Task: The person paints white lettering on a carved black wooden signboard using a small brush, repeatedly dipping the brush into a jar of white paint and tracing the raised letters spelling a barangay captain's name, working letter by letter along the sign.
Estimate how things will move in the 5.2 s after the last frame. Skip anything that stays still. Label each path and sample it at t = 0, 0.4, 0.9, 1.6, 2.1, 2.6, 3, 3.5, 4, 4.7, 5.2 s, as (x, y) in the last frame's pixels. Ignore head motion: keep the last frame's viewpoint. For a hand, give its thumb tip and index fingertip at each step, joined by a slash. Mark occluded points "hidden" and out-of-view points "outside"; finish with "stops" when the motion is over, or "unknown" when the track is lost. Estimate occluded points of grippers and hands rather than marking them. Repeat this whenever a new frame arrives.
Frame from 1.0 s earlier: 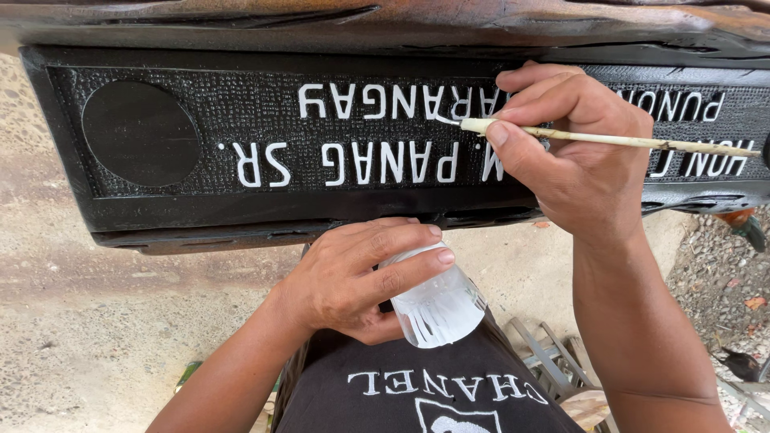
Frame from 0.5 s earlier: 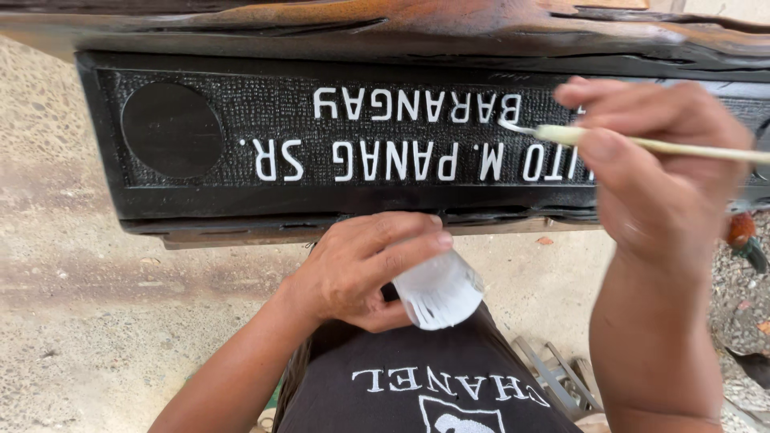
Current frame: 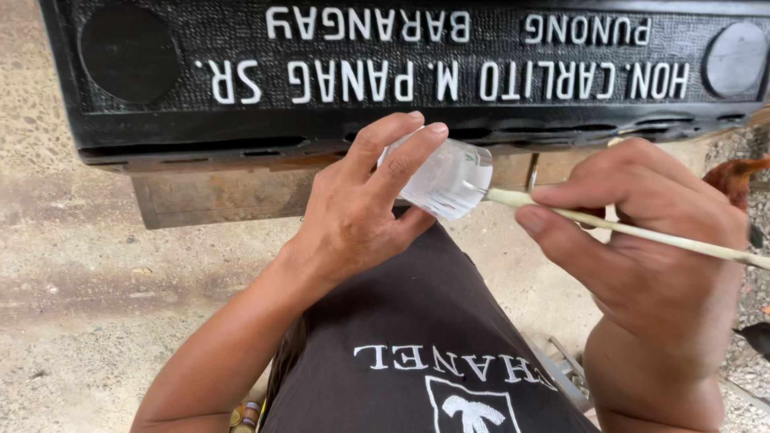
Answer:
thin paintbrush with pale handle: (644, 235) (616, 225) (657, 215) (629, 169) outside outside (548, 1) (550, 3) outside stops
clear plastic cup of white paint: (443, 177) (460, 195) (451, 189) (402, 204) (417, 191) (419, 181) stops
left hand: (441, 202)/(438, 129) (456, 215)/(469, 158) (451, 215)/(453, 144) (406, 233)/(409, 151) (425, 213)/(415, 144) (428, 201)/(418, 135) stops
right hand: (528, 211)/(554, 197) (496, 205)/(515, 187) (573, 203)/(576, 198) (581, 160)/(576, 168) outside outside (457, 1)/outside (464, 13)/(483, 3) (459, 4)/outside (457, 5)/(481, 2) (463, 7)/outside

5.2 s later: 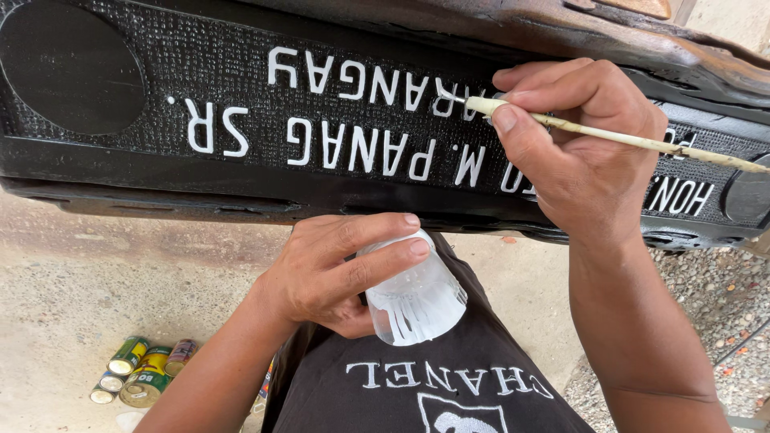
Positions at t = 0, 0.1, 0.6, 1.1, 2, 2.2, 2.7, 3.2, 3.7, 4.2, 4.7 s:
thin paintbrush with pale handle: (611, 136) (608, 137) (624, 141) (596, 155) (589, 155) (596, 155) (659, 398) (603, 385) (669, 366) (685, 260) (602, 150)
clear plastic cup of white paint: (413, 292) (414, 297) (410, 291) (410, 291) (411, 291) (411, 290) (442, 266) (448, 290) (446, 289) (422, 295) (416, 291)
left hand: (417, 311)/(422, 245) (417, 308)/(422, 246) (412, 315)/(420, 245) (412, 320)/(417, 245) (417, 315)/(420, 247) (412, 321)/(417, 244) (440, 276)/(438, 231) (447, 293)/(457, 276) (445, 297)/(450, 267) (429, 306)/(434, 261) (422, 312)/(428, 249)
right hand: (503, 106)/(529, 103) (501, 108)/(527, 105) (516, 102)/(539, 107) (494, 118)/(519, 118) (490, 121)/(513, 121) (499, 121)/(518, 124) (540, 337)/(570, 338) (480, 327)/(504, 313) (589, 328)/(587, 320) (616, 214)/(622, 215) (507, 116)/(527, 112)

